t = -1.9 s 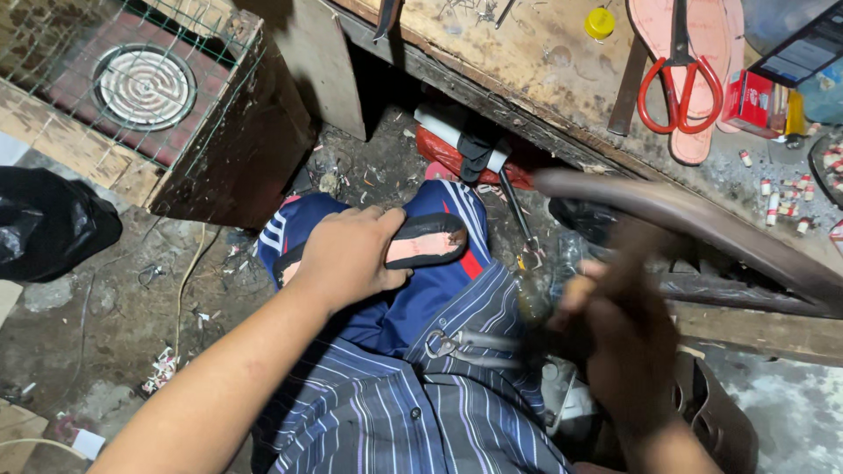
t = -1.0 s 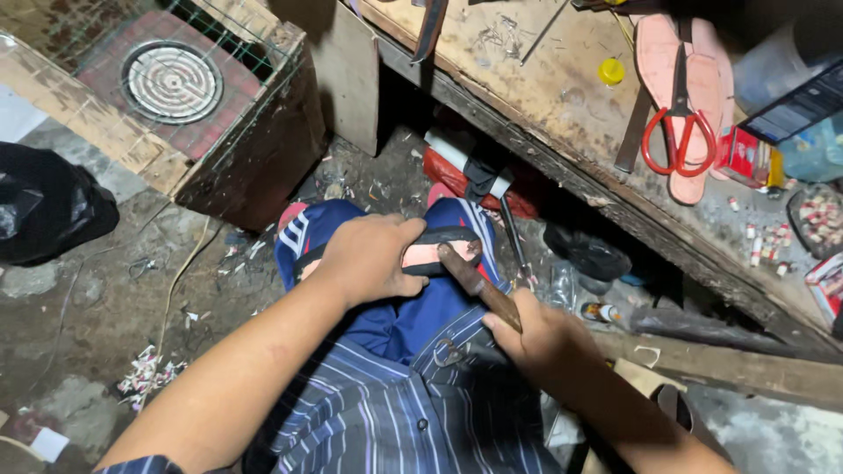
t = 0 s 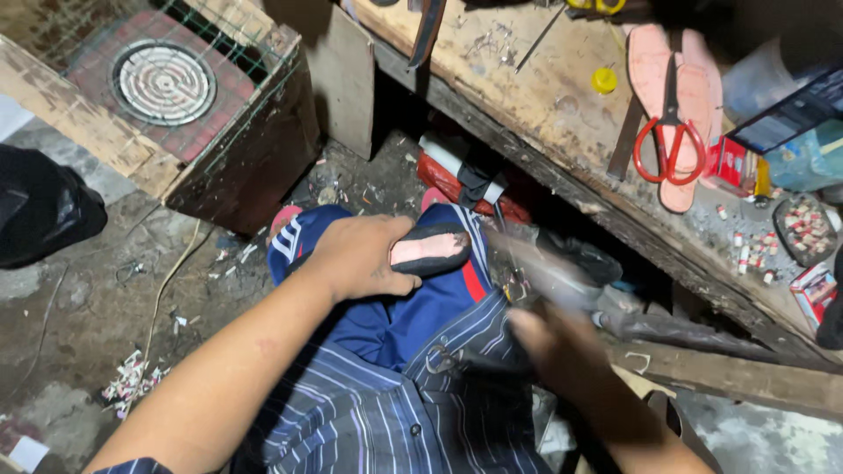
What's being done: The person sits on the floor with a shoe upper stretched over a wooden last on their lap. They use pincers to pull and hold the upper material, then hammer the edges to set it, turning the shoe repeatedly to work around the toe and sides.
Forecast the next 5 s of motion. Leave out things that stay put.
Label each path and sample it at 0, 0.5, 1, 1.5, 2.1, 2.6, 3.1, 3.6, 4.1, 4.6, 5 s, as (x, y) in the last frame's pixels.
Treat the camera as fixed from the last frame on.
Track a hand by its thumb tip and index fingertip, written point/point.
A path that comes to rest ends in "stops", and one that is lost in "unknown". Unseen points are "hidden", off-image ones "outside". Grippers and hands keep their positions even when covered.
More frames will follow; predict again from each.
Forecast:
black shoe on wooden last: (393, 254) (395, 256) (383, 264) (389, 265) (378, 274) (368, 277) (362, 279) (340, 308) (370, 305) (391, 254) (376, 245)
wooden-handled cobbler's hammer: (537, 290) (513, 279) (558, 294) (509, 328) (548, 315) (514, 302) (520, 264) (410, 241) (415, 265) (635, 278) (480, 267)
left hand: (411, 289)/(404, 240) (409, 294)/(405, 238) (439, 285)/(438, 229) (400, 301)/(393, 230) (396, 306)/(379, 235) (388, 308)/(365, 233) (380, 323)/(351, 230) (287, 210)/(327, 227) (325, 214)/(355, 222) (298, 192)/(323, 199) (283, 213)/(310, 214)
right hand: (506, 313)/(514, 298) (526, 330)/(538, 316) (545, 341)/(546, 319) (495, 355)/(505, 298) (531, 342)/(540, 294) (514, 355)/(516, 305) (522, 320)/(525, 261) (437, 290)/(428, 250) (452, 309)/(448, 241) (535, 319)/(530, 269) (473, 311)/(482, 290)

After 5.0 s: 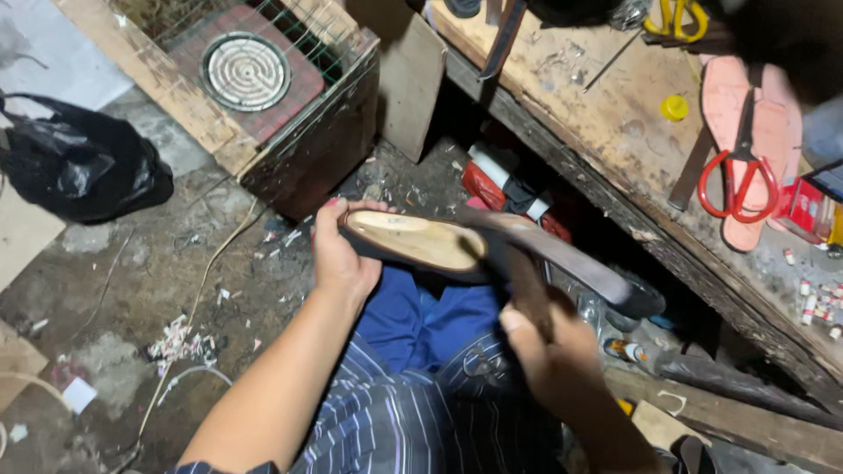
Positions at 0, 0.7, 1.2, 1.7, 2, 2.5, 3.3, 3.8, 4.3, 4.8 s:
black shoe on wooden last: (424, 245) (442, 250) (435, 249) (431, 232) (437, 237) (438, 246) (438, 245) (443, 247) (446, 251) (444, 237)
wooden-handled cobbler's hammer: (524, 279) (533, 263) (553, 274) (539, 293) (535, 288) (569, 275) (571, 272) (571, 267) (540, 258) (568, 271)
left hand: (342, 203)/(366, 207) (433, 269)/(415, 232) (430, 264)/(400, 238) (436, 233)/(404, 218) (434, 242)/(402, 223) (433, 261)/(410, 227) (438, 259)/(413, 229) (441, 260)/(416, 231) (441, 269)/(421, 235) (445, 227)/(406, 217)
right hand: (513, 321)/(523, 303) (535, 295)/(547, 259) (541, 300)/(550, 263) (524, 311)/(532, 293) (538, 306)/(546, 276) (565, 304)/(579, 269) (571, 301)/(585, 266) (569, 299)/(578, 264) (552, 279)/(565, 239) (563, 301)/(572, 265)

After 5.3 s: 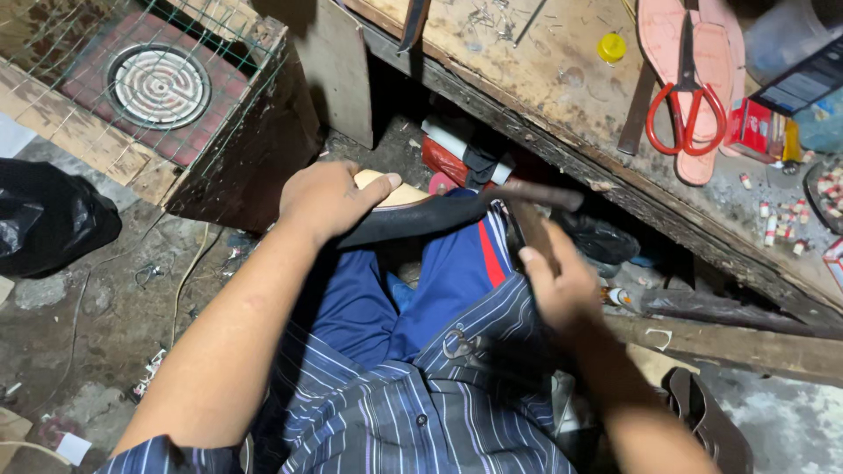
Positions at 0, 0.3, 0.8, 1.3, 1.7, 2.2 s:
black shoe on wooden last: (395, 211) (408, 260) (405, 253) (406, 253) (406, 249) (399, 245)
wooden-handled cobbler's hammer: (532, 228) (571, 238) (505, 243) (566, 255) (544, 259) (636, 124)
left hand: (397, 184)/(356, 195) (403, 306)/(377, 234) (387, 272)/(402, 224) (383, 273)/(396, 226) (384, 283)/(395, 217) (387, 317)/(349, 224)
right hand: (528, 256)/(540, 222) (565, 269)/(568, 231) (514, 287)/(528, 237) (567, 263)/(556, 249) (551, 281)/(541, 255) (633, 165)/(652, 121)

